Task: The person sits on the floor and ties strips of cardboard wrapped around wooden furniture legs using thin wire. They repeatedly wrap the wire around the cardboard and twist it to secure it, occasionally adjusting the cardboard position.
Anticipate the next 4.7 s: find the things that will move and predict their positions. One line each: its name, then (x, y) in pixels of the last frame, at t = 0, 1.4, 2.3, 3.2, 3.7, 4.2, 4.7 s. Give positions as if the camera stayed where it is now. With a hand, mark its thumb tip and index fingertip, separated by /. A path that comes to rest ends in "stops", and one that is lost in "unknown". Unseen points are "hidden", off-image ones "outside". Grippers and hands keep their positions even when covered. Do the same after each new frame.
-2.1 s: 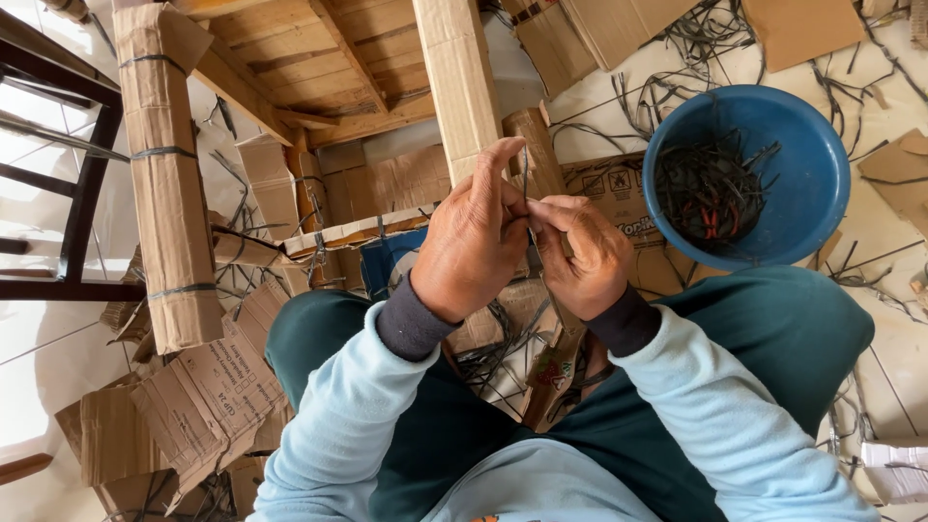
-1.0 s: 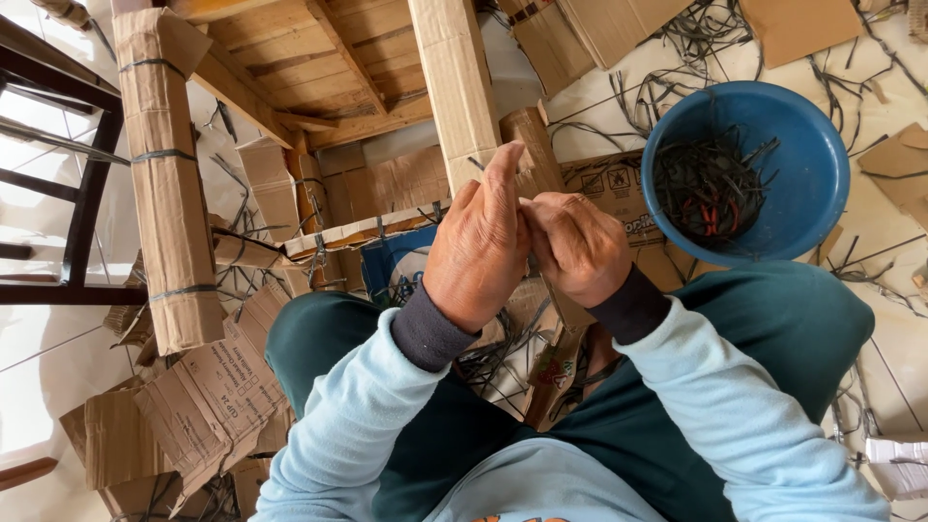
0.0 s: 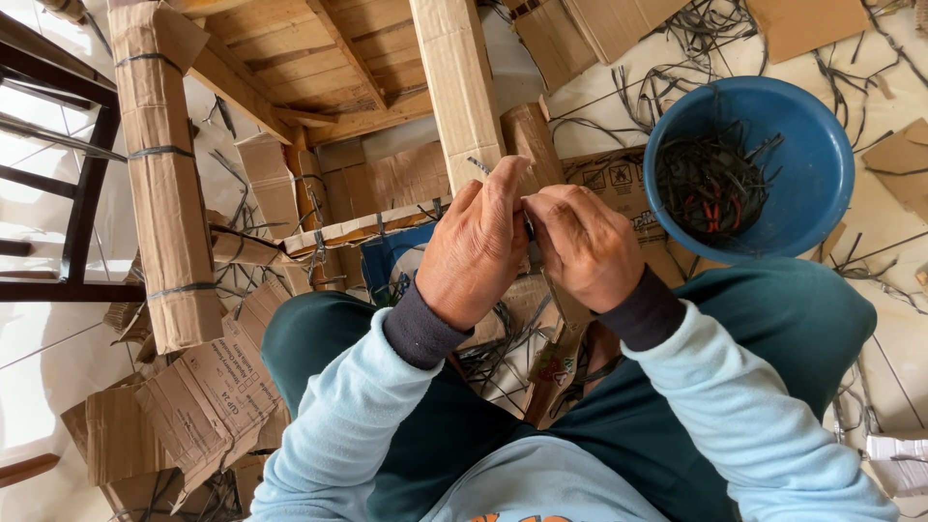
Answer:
left hand: (511, 217)/(525, 152) (504, 220)/(515, 165) (538, 226)/(565, 182) (523, 225)/(545, 189) (502, 222)/(497, 194) (499, 218)/(496, 189) (510, 209)/(517, 197)
right hand: (540, 206)/(523, 200) (534, 197)/(530, 210) (529, 189)/(523, 210) (525, 202)/(523, 218) (534, 197)/(529, 212) (532, 195)/(527, 208) (539, 190)/(526, 205)

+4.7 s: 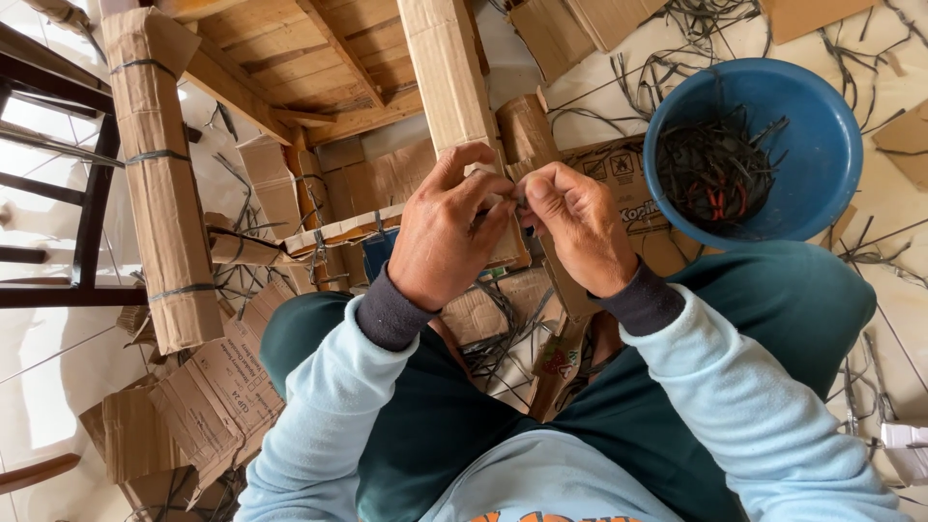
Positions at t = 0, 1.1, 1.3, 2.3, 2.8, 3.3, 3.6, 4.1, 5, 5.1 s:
dark gray tie strip: (516, 204) (515, 193) (518, 190) (528, 180) (519, 187) (510, 191) (513, 202) (525, 223) (512, 206) (522, 219)
left hand: (501, 202)/(508, 190) (507, 199)/(503, 208) (511, 203)/(509, 205) (517, 195)/(522, 194) (510, 187)/(505, 174) (501, 196)/(497, 149) (503, 218)/(496, 143) (504, 207)/(509, 127) (507, 213)/(505, 138) (506, 204)/(518, 141)
right hand: (529, 181)/(518, 197) (522, 208)/(523, 224) (526, 207)/(524, 224) (531, 201)/(533, 192) (529, 199)/(538, 182) (532, 199)/(519, 189) (532, 207)/(514, 190) (531, 200)/(519, 196) stops

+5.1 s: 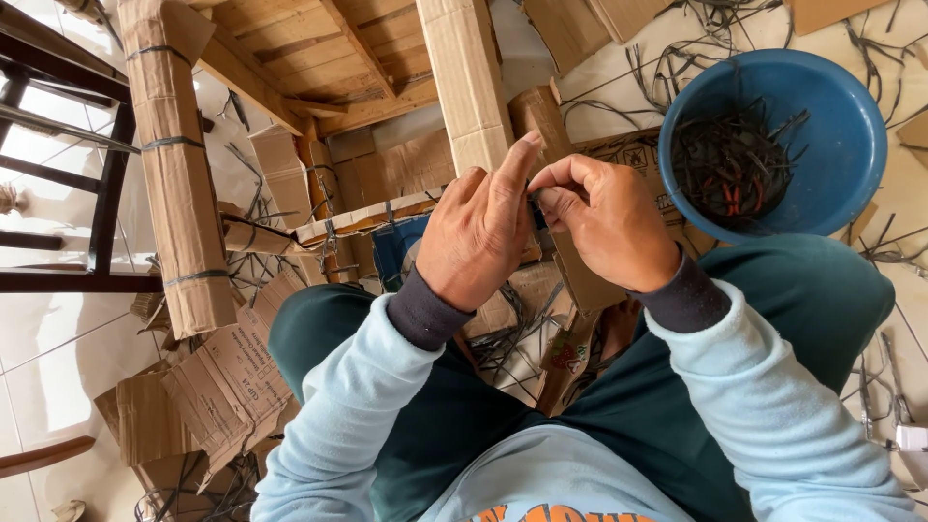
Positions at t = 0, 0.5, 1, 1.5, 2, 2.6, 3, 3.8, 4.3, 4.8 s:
dark gray tie strip: (535, 210) (536, 211) (534, 193) (532, 190) (535, 195) (528, 198) (519, 205) (487, 204) stops
left hand: (519, 196)/(533, 131) (525, 198)/(537, 168) (524, 200)/(521, 199) (522, 197)/(519, 193) (518, 201)/(517, 192) (505, 203)/(509, 203) (496, 210)/(508, 214) (467, 70)/(433, 53) outside/(458, 33) outside
right hand: (543, 185)/(536, 188) (538, 194)/(530, 201) (535, 189)/(532, 196) (533, 187)/(532, 195) (536, 180)/(529, 194) (541, 174)/(536, 189) (531, 183)/(522, 196) (481, 113)/(485, 99) outside/(504, 44) outside/(486, 15)

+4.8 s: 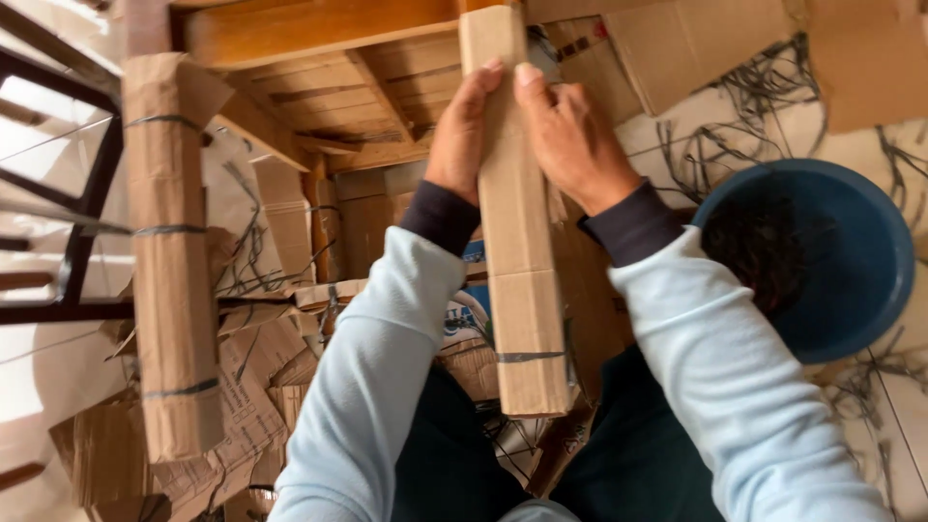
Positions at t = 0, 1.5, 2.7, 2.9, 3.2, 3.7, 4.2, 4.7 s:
dark gray tie strip: hidden hidden (555, 158) (554, 161) (552, 165) (548, 172) (542, 161) (529, 136)
left hand: (495, 70)/(508, 66) (489, 71)/(531, 100) (492, 138)/(507, 150) (503, 145)/(511, 156) (490, 135)/(502, 143) (439, 163)/(462, 164) (522, 160)/(533, 137) (532, 158)/(516, 181)
right hand: (525, 69)/(540, 132) (758, 156)/(743, 164) (548, 173)/(536, 172) (543, 163)/(528, 162) (527, 181)/(504, 185) (596, 172)/(598, 196) (563, 184)/(558, 205) (544, 154)/(541, 114)

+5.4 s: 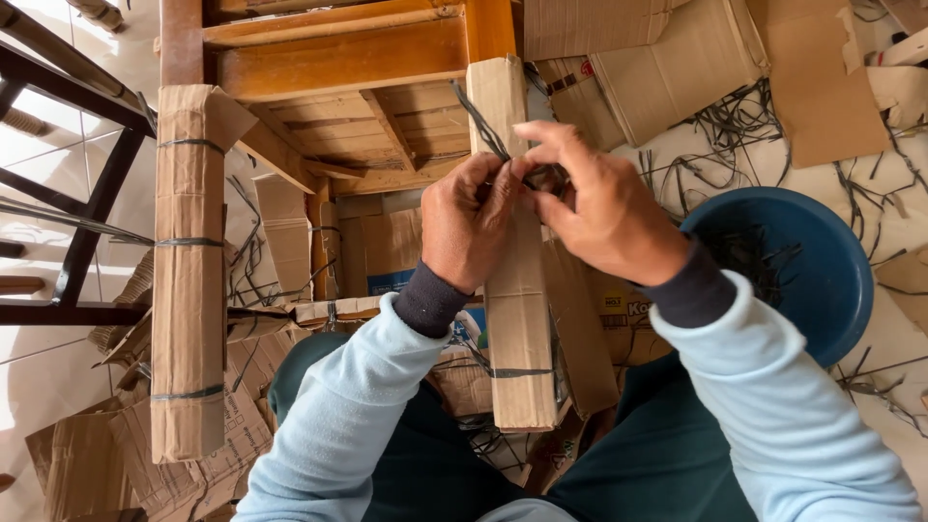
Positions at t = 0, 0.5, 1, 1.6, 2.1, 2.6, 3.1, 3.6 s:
dark gray tie strip: (508, 162) (497, 173) (517, 181) (505, 176) (506, 187) (517, 193) (511, 188) (535, 175)
left hand: (514, 165)/(497, 201) (489, 146)/(499, 177) (502, 152)/(509, 173) (494, 155)/(502, 169) (485, 167)/(488, 147) (513, 205)/(505, 193) (475, 199)/(478, 208) (486, 166)/(491, 197)
right hand: (537, 190)/(530, 128) (522, 185)/(508, 171) (563, 169)/(565, 177) (519, 182)/(511, 156) (520, 182)/(527, 203) (517, 174)/(527, 194) (554, 167)/(572, 190) (586, 132)/(584, 180)

